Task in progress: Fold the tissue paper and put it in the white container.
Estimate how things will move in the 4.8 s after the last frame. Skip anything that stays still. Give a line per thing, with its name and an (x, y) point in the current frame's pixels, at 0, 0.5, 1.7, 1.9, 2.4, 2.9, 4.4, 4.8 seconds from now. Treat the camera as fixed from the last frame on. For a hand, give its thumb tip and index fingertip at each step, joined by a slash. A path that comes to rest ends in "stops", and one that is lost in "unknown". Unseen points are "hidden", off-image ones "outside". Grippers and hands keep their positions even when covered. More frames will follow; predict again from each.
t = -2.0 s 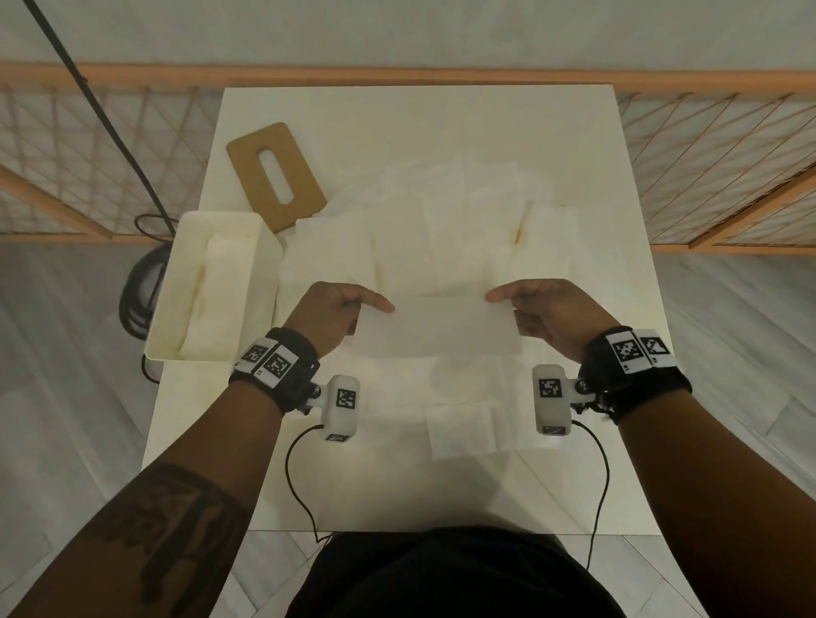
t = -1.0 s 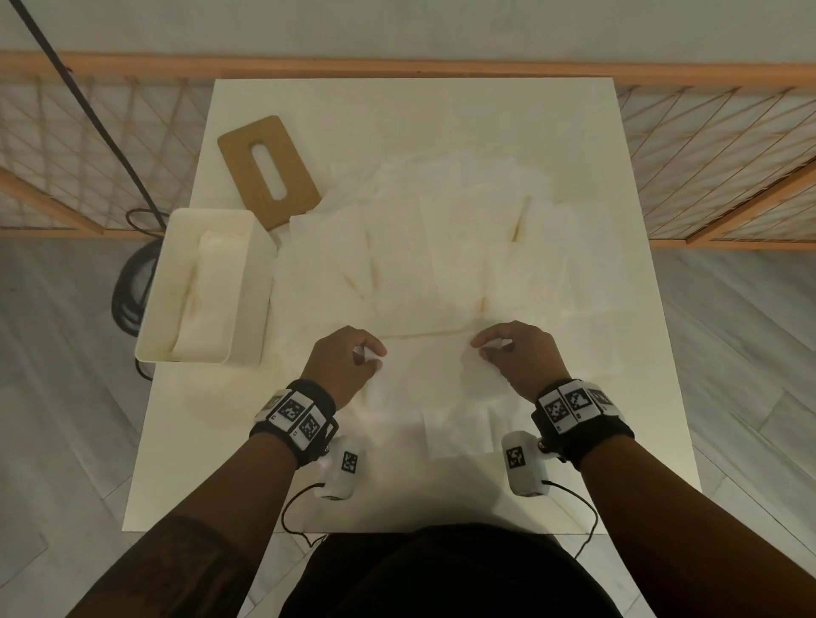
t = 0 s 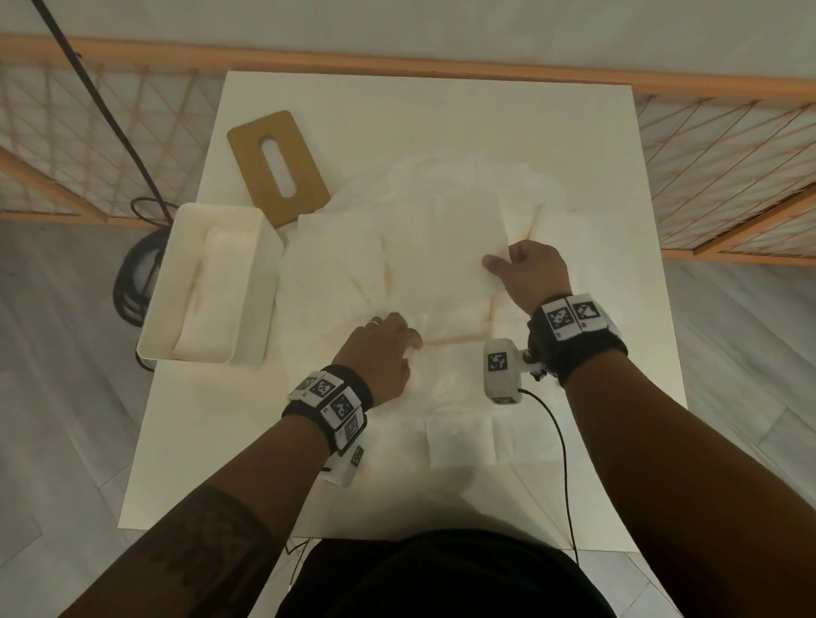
white tissue with faint brown streak: (427, 259) (438, 259) (444, 336) (450, 364) (453, 385) (442, 392) stops
white tissue with small stain: (360, 291) (360, 291) (360, 291) (360, 291) (360, 291) (360, 291) (437, 299) (443, 302)
left hand: (407, 358)/(420, 338) (424, 268)/(430, 272) (356, 311)/(381, 310) (387, 338)/(398, 335) (393, 369)/(398, 365) (392, 366)/(408, 352) (395, 284)/(412, 278) (386, 293)/(390, 272)
right hand: (488, 258)/(505, 271) (502, 219)/(485, 228) (519, 311)/(489, 301) (509, 327)/(493, 326) (503, 365)/(499, 356) (476, 311)/(474, 302) (492, 268)/(466, 271) (508, 285)/(501, 271)

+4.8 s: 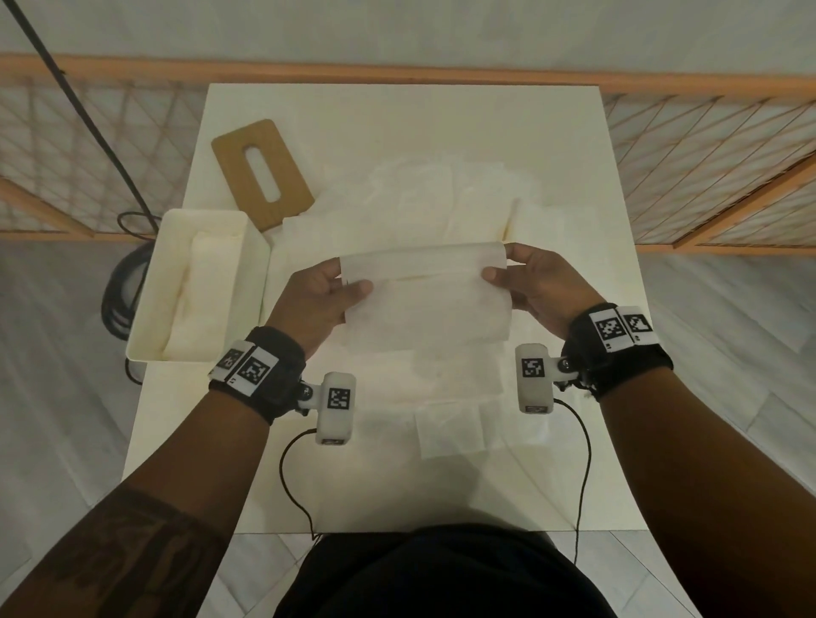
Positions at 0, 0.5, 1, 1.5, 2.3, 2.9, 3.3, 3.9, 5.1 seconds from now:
white tissue with small stain: (425, 293) (426, 289) (427, 298) (428, 371) (434, 367) stops
white tissue with thin brown streak: (470, 271) (470, 271) (470, 271) (470, 271) (470, 271) (470, 271) (473, 268) (469, 225) (423, 307)
left hand: (368, 286)/(371, 266) (373, 283)/(374, 263) (370, 271)/(365, 262) (379, 371)/(387, 355) (384, 363)/(386, 344) (421, 363)/(424, 323) (420, 361)/(425, 325) (447, 325)/(416, 299) (350, 304)/(372, 301)
right hand: (485, 274)/(479, 262) (478, 283)/(480, 230) (488, 271)/(491, 260) (476, 367)/(467, 348) (468, 330)/(472, 325) (457, 258)/(463, 238) (472, 248)/(482, 238) (491, 186)/(497, 187) (495, 288)/(470, 283)

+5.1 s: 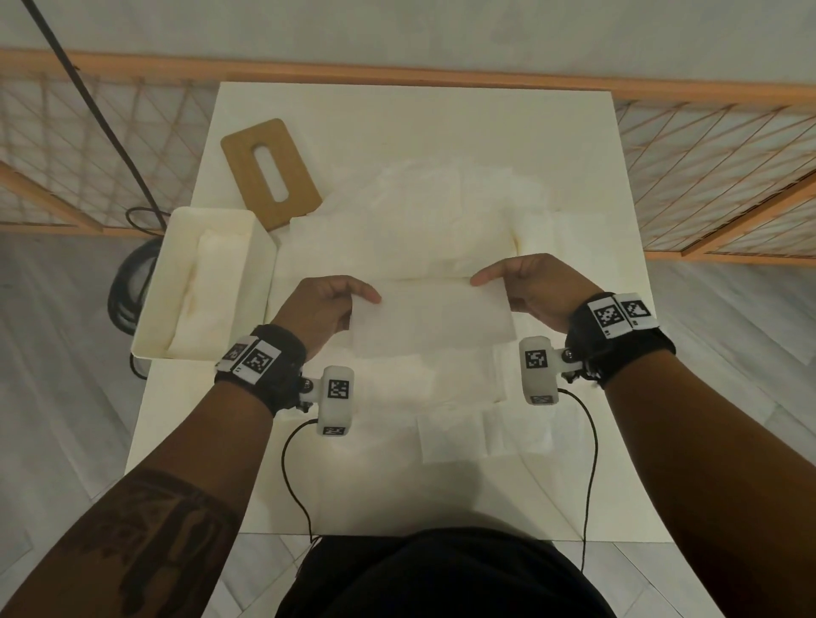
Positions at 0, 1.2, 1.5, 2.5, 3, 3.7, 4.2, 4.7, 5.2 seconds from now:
white tissue with thin brown streak: (431, 315) (430, 379) (435, 391) (435, 391) (435, 391) (435, 391) (435, 391) hidden hidden
white tissue with dark orange stain: (515, 240) (515, 240) (515, 240) (424, 314) (435, 315) (429, 315) (442, 326) (438, 365) (433, 387)
left hand: (355, 306)/(377, 304) (376, 370)/(381, 361) (389, 374)/(401, 355) (333, 248)/(408, 284) (393, 299)/(409, 284) (387, 322)/(387, 302) (374, 316)/(387, 306) (378, 325)/(390, 336) (379, 376)/(385, 370)
right hand: (502, 294)/(477, 289) (484, 361)/(471, 341) (492, 297)/(497, 292) (505, 310)/(458, 307) (512, 270)/(483, 290) (490, 310)/(479, 312) (500, 321)/(484, 317) (491, 335)/(482, 325) (487, 386)/(473, 367)

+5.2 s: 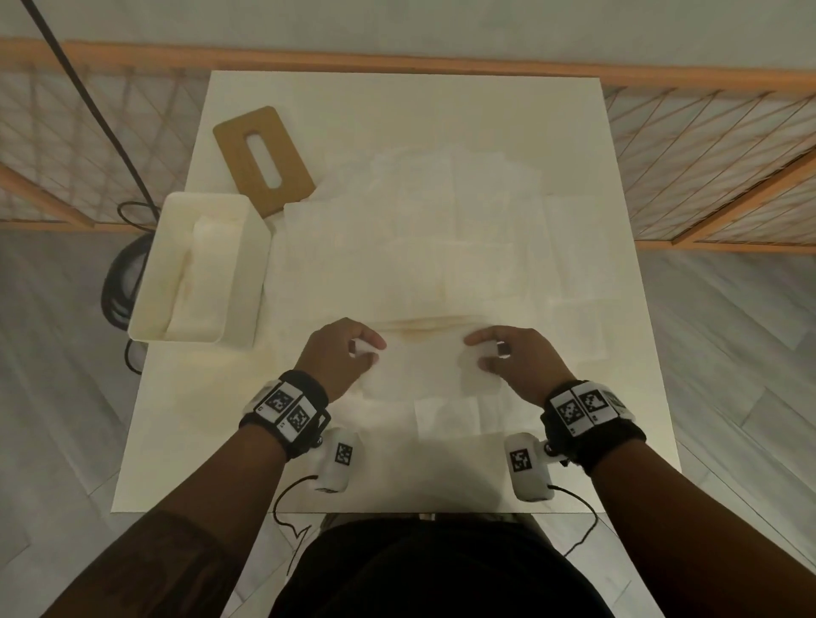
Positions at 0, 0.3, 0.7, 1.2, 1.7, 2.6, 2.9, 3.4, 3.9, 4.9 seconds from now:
plain white tissue sheet: hidden hidden hidden (484, 219) (481, 220) (486, 205) (446, 250) (424, 265) (432, 281) (426, 346)
left hand: (375, 356)/(381, 350) (372, 350)/(380, 340) (368, 346)/(376, 333) (408, 354)/(414, 323) (408, 351)/(415, 322) (363, 207)/(382, 229) (410, 241)/(406, 232) (379, 250)/(372, 236) (354, 277)/(367, 269) (375, 351)/(379, 334)
right hand: (480, 364)/(466, 345) (476, 356)/(465, 333) (474, 351)/(466, 327) (475, 250)/(491, 235) (510, 226)/(517, 236) (542, 185)/(498, 190) (521, 191)/(482, 201) (461, 267)/(455, 258) (491, 274)/(475, 265) (474, 347)/(465, 323)

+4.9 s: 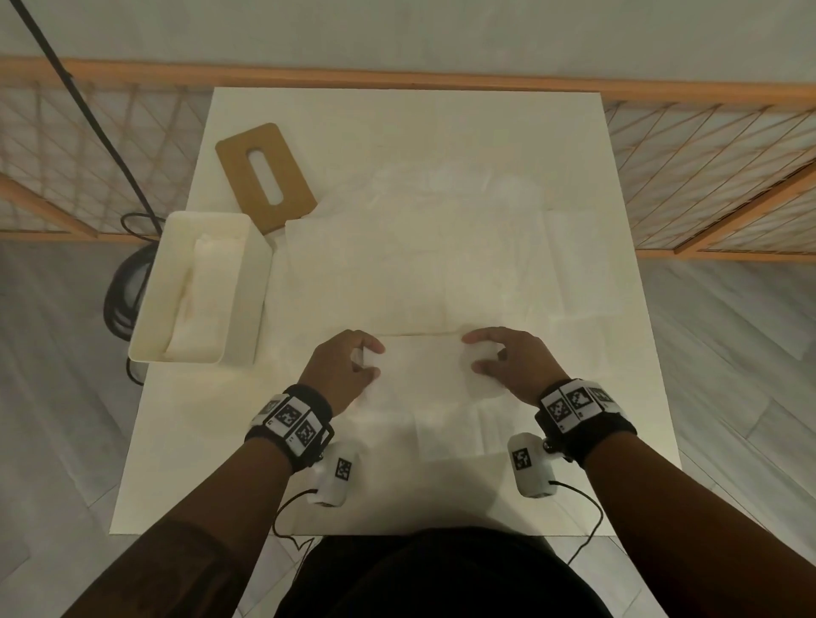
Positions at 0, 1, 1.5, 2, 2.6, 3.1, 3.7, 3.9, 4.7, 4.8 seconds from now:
plain white tissue sheet: (427, 265) (427, 265) (422, 259) (459, 249) (430, 287) (426, 319) (432, 382) (430, 377) (433, 370) (433, 370)
left hand: (376, 370)/(380, 353) (420, 364)/(413, 331) (418, 365)/(416, 334) (401, 236)/(421, 265) (368, 287)/(369, 276) (348, 309)/(367, 303) (378, 369)/(387, 358) (381, 375)/(388, 362) (403, 376)/(417, 347) (407, 373)/(419, 344)
right hand: (476, 366)/(466, 341) (430, 280)/(431, 242) (439, 232)/(448, 225) (496, 204)/(483, 206) (487, 289)/(482, 271) (504, 298)/(488, 296) (488, 369)/(474, 346) (487, 364)/(478, 344) (488, 275)/(519, 259) (483, 273)/(523, 257)

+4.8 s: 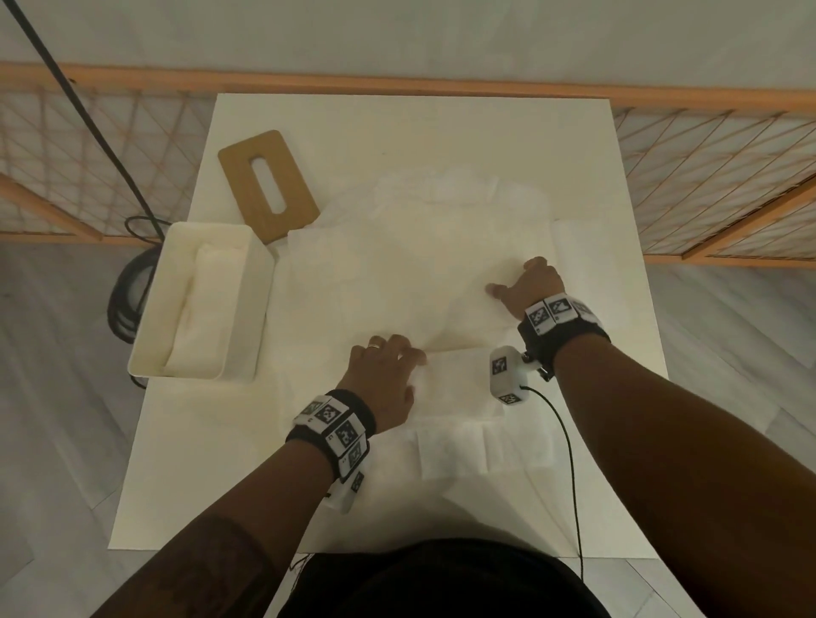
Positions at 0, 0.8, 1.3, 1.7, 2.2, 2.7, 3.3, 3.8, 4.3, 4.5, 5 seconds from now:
plain white tissue sheet: (474, 265) (479, 250) (486, 254) (495, 261) (457, 310) (437, 314) (437, 342) (436, 387) stops
left hand: (411, 388)/(423, 358) (416, 380)/(423, 357) (416, 380)/(422, 359) (433, 340)/(416, 328) (413, 288)/(407, 279) (396, 323)/(397, 298) (357, 335)/(388, 326) (382, 381)/(387, 373) (380, 385)/(400, 358) (399, 384)/(415, 356) (401, 380)/(415, 354)
right hand: (488, 286)/(529, 268) (546, 240)/(550, 249) (547, 244)/(561, 244) (521, 247)/(506, 239) (528, 227)/(486, 258) (492, 295)/(482, 298) (522, 328)/(483, 322) (489, 388)/(474, 374) (486, 355)/(482, 350) (474, 293)/(478, 285) (460, 258)/(473, 250)

